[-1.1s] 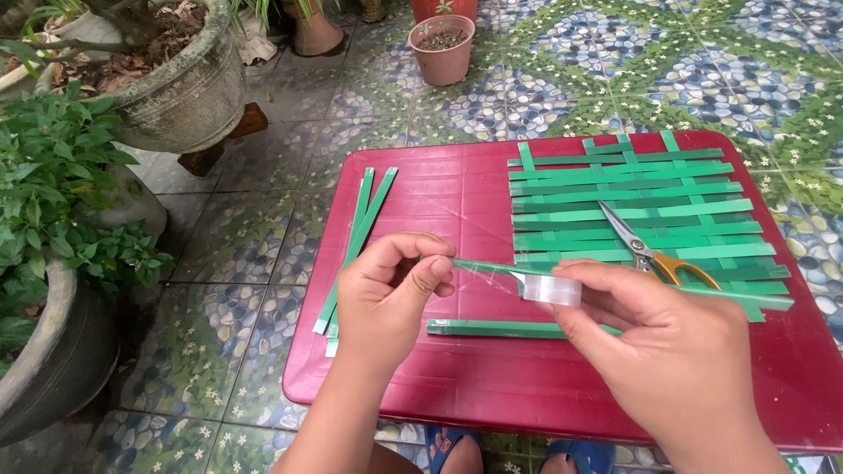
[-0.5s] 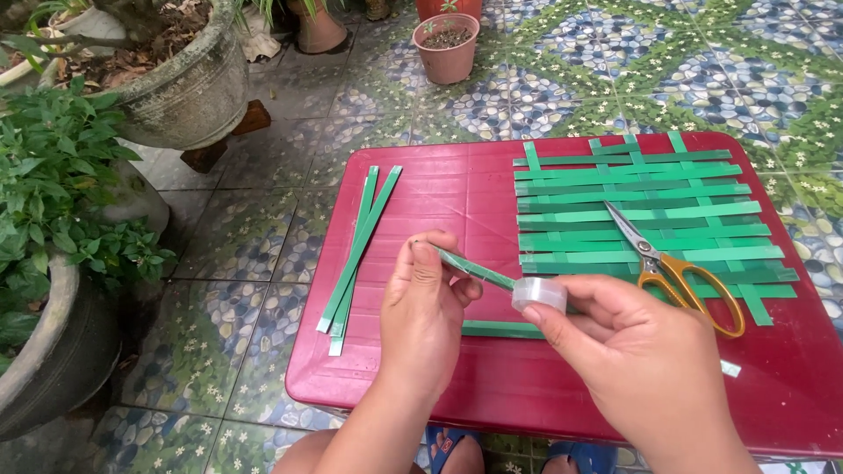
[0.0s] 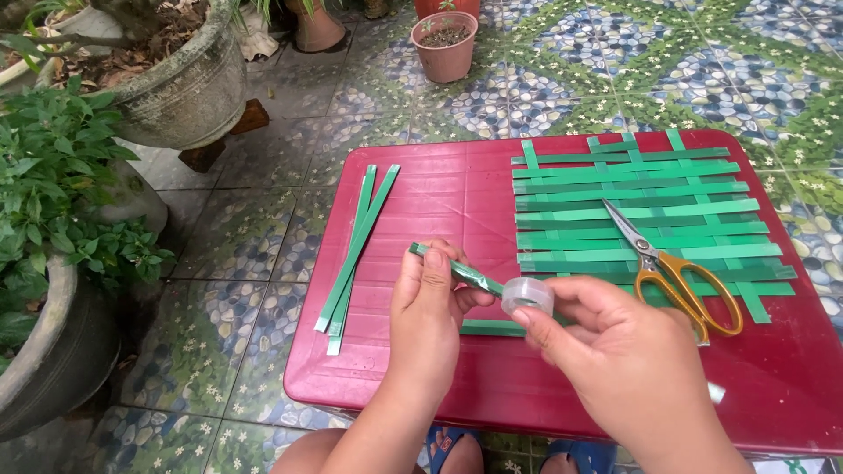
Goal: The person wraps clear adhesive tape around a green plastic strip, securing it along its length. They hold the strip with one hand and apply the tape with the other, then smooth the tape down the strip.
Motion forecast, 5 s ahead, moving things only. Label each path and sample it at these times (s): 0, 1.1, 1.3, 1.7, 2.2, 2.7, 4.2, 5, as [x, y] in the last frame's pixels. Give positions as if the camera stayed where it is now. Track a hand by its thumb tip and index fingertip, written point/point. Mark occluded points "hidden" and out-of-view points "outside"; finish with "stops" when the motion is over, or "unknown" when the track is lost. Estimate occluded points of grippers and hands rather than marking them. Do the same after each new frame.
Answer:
roll of clear adhesive tape: [528, 298] [544, 304] [557, 309] [571, 311] [622, 301] [642, 290] [664, 276] [666, 274]
green plastic strip: [490, 286] [506, 299] [511, 298] [505, 294] [487, 273] [468, 260] [463, 253] [457, 252]
left hand: [435, 252]/[457, 258] [414, 245]/[434, 250] [412, 244]/[430, 250] [386, 234]/[407, 239] [326, 219]/[347, 222] [312, 216]/[331, 222] [301, 218]/[321, 223] [300, 219]/[315, 222]
right hand: [523, 318]/[528, 298] [555, 321]/[561, 315] [568, 328]/[568, 321] [583, 334]/[586, 326] [632, 315]/[638, 316] [647, 302]/[649, 305] [658, 282]/[674, 283] [664, 287]/[679, 284]

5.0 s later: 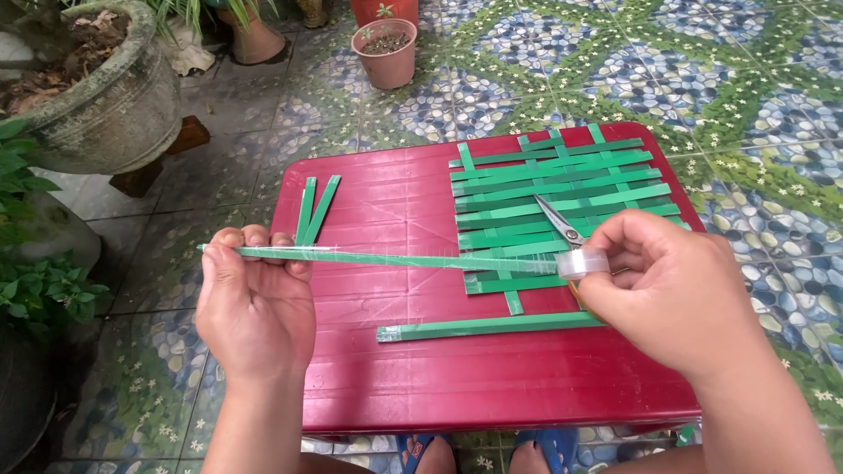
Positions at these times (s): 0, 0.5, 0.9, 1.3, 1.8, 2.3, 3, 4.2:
roll of clear adhesive tape: [582, 262] [580, 262] [578, 263] [569, 270] [569, 267] [577, 272] [589, 270] [524, 277]
green plastic strip: [389, 259] [387, 259] [385, 261] [382, 264] [382, 261] [388, 263] [389, 260] [293, 306]
left hand: [215, 242]/[233, 244] [213, 243]/[234, 244] [211, 244]/[232, 245] [210, 243]/[229, 245] [208, 244]/[227, 246] [213, 245]/[234, 244] [202, 250]/[233, 235] [441, 293]/[437, 291]
right hand: [582, 274]/[594, 270] [581, 273]/[593, 272] [585, 275]/[589, 273] [582, 285]/[581, 280] [567, 286]/[569, 272] [532, 300]/[537, 259] [539, 284]/[549, 246] [560, 315]/[545, 221]

